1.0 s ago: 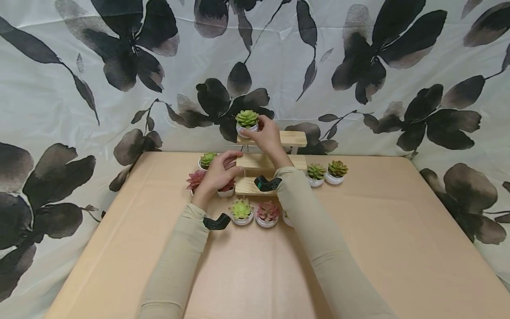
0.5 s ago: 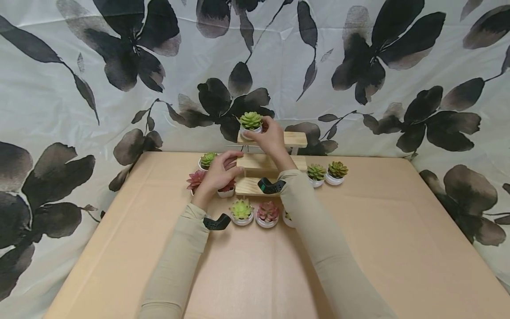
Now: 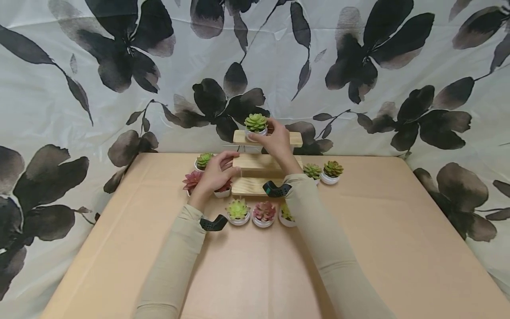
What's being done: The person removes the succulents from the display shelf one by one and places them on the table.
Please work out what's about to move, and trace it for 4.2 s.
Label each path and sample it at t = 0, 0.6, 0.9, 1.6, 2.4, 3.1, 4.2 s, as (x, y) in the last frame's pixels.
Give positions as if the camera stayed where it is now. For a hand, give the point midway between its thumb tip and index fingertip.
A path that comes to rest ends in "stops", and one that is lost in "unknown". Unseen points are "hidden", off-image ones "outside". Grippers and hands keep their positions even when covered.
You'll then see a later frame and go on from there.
green succulent in white pot: (256, 126) (268, 130) (271, 131) (289, 138) (305, 152) (316, 163) (318, 187)
right hand: (253, 127) (265, 130) (269, 132) (287, 140) (304, 154) (315, 164) (317, 189)

